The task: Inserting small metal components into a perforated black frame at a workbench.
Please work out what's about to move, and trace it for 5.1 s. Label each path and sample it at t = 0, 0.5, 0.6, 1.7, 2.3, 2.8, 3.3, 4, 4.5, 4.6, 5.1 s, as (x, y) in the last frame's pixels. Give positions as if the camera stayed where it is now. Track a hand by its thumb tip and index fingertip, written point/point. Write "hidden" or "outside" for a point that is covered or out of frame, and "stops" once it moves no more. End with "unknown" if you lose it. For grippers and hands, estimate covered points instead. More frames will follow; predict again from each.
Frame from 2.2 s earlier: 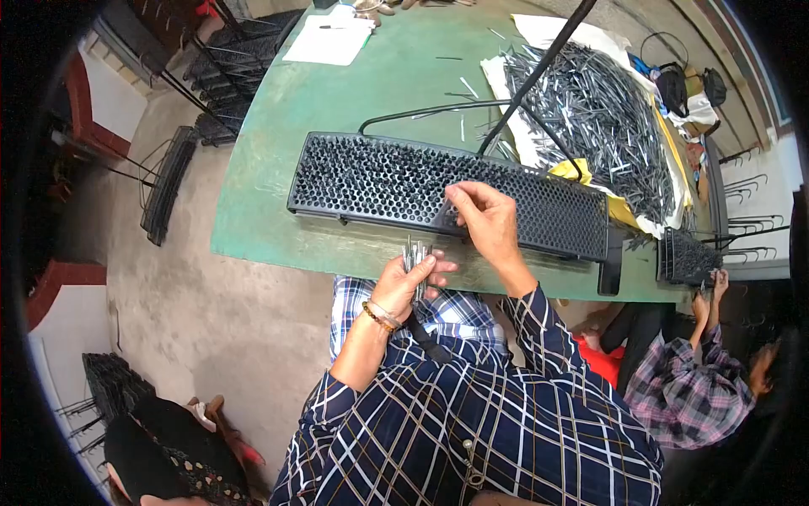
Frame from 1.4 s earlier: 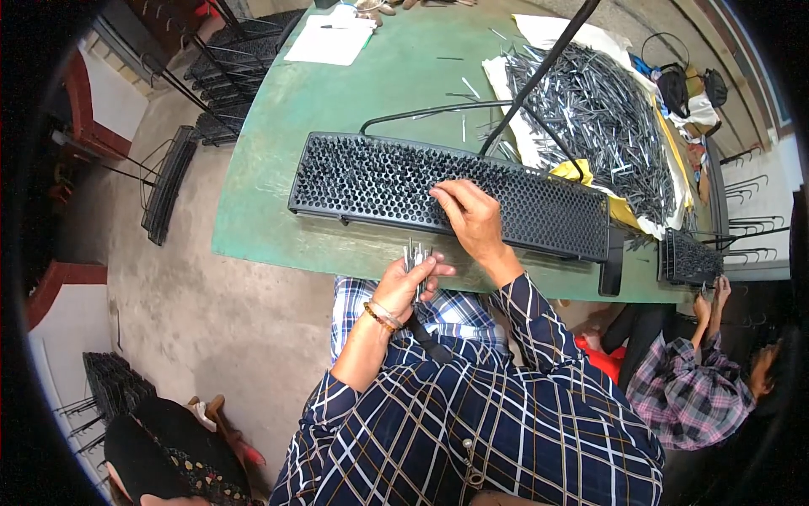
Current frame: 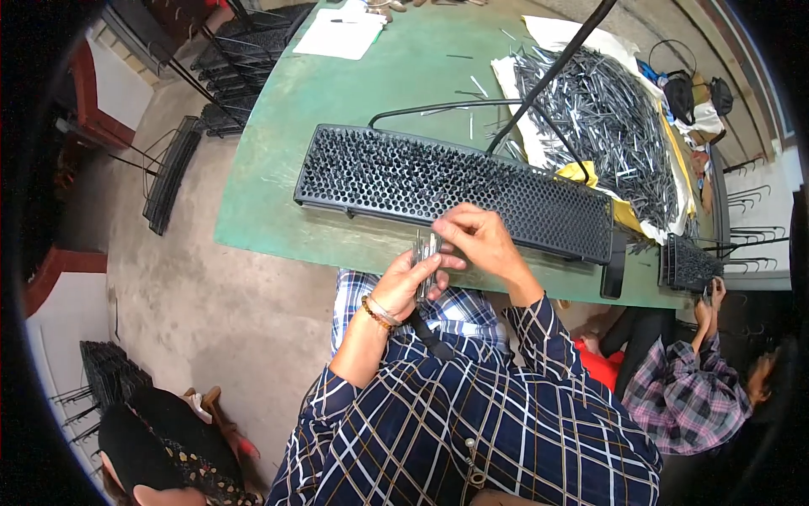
thin metal strip: hidden (436, 247) (441, 231) hidden hidden hidden hidden hidden hidden hidden hidden
right hand: (441, 228)/(442, 228) (439, 235)/(438, 233) (448, 215)/(445, 213) (432, 204)/(432, 194) (432, 201)/(435, 191) (430, 204)/(431, 194) (467, 191)/(467, 182) (451, 203)/(447, 194) (461, 199)/(457, 189) (460, 200)/(455, 189) (435, 239)/(436, 235)

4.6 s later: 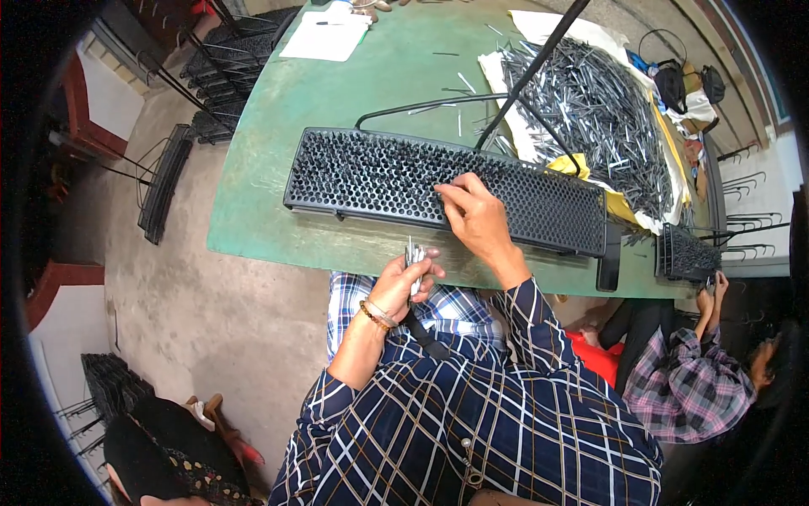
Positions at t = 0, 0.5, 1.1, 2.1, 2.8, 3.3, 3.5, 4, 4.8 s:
left hand: (429, 260)/(437, 254) (434, 258)/(443, 260) (413, 251)/(427, 247) (408, 250)/(422, 248) (413, 251)/(424, 251) (414, 250)/(426, 246) (426, 257)/(433, 262) (434, 250)/(444, 246) (440, 259)/(450, 252)
right hand: (449, 197)/(444, 187) (425, 238)/(426, 234) (430, 210)/(427, 213) (412, 195)/(410, 189) (408, 204)/(407, 194) (422, 218)/(422, 210) (419, 242)/(416, 239) (460, 205)/(455, 203) (446, 191)/(448, 178)

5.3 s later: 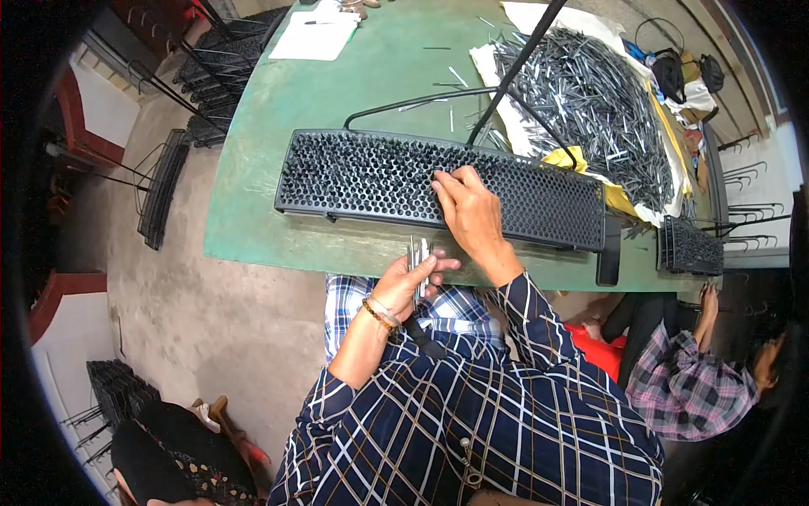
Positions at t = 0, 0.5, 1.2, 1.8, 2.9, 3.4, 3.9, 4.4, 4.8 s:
right hand: (439, 191)/(440, 177) (444, 191)/(439, 178) (443, 207)/(442, 193) (469, 178)/(468, 172) (453, 189)/(456, 182) (441, 223)/(443, 217) (448, 183)/(453, 170) (440, 194)/(443, 185) (444, 197)/(445, 187)

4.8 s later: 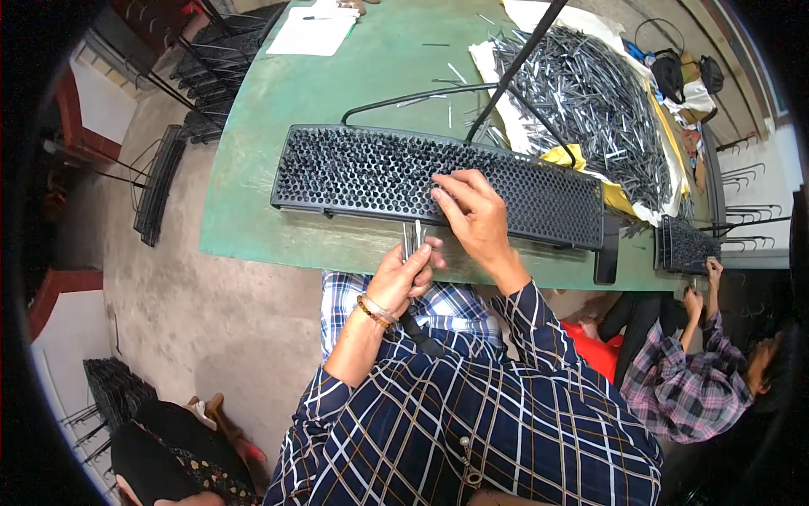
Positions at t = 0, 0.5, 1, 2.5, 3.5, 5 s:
left hand: (428, 246)/(441, 244) (426, 247)/(439, 248) (443, 249)/(457, 249) (432, 249)/(447, 249) (429, 248)/(443, 250) (418, 250)/(434, 254)
right hand: (443, 193)/(443, 183) (436, 218)/(436, 213) (478, 193)/(475, 191) (441, 181)/(442, 171) (426, 225)/(425, 222) (428, 231)/(425, 228)

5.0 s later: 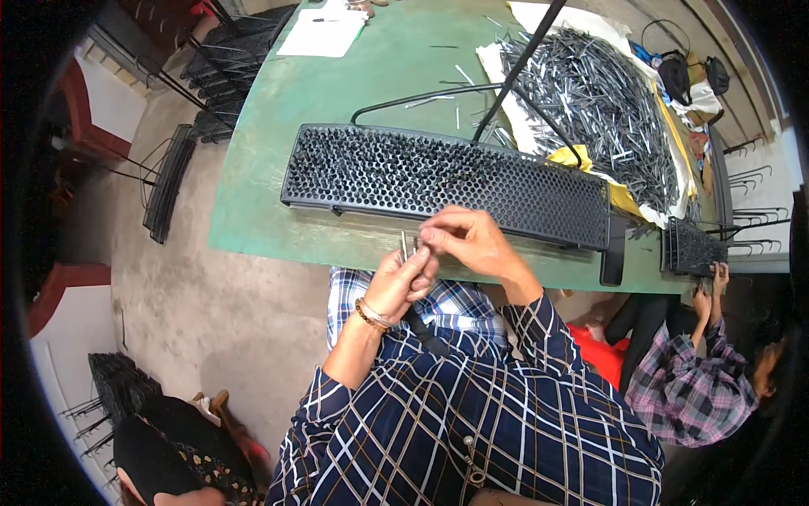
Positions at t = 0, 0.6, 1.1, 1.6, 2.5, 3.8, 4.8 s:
bundle of thin metal strips: (410, 252) (426, 259) (426, 263) (427, 260) (426, 261) (416, 252) (415, 255)
left hand: (422, 249)/(438, 253) (439, 264)/(447, 257) (434, 266)/(442, 260) (433, 258)/(444, 260) (432, 258)/(445, 249) (424, 247)/(438, 245) (423, 250)/(436, 246)
right hand: (431, 230)/(429, 227) (456, 184)/(458, 173) (452, 185)/(454, 175) (444, 194)/(446, 184) (450, 189)/(450, 180) (447, 190)/(443, 180) (450, 188)/(447, 174)

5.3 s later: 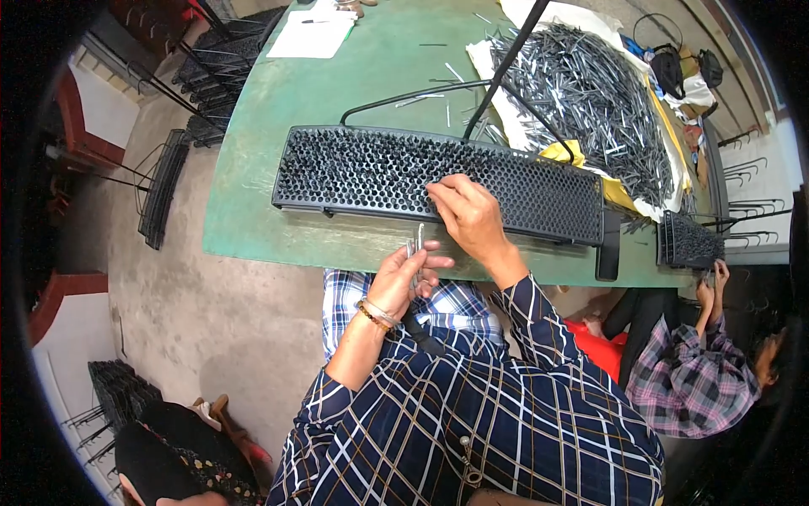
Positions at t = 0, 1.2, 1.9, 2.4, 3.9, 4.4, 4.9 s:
bundle of thin metal strips: (416, 256) (399, 251) (398, 249) (403, 245) (410, 251) stops
left hand: (422, 250)/(436, 245) (406, 243)/(424, 239) (404, 241)/(415, 239) (411, 243)/(419, 238) (419, 250)/(432, 249) (420, 251)/(433, 249) (421, 246)/(438, 252)
right hand: (438, 201)/(435, 189) (416, 190)/(416, 182) (413, 219)/(413, 210) (431, 211)/(429, 206) (421, 208)/(424, 197) (422, 204)/(423, 193) (420, 234)/(418, 230)

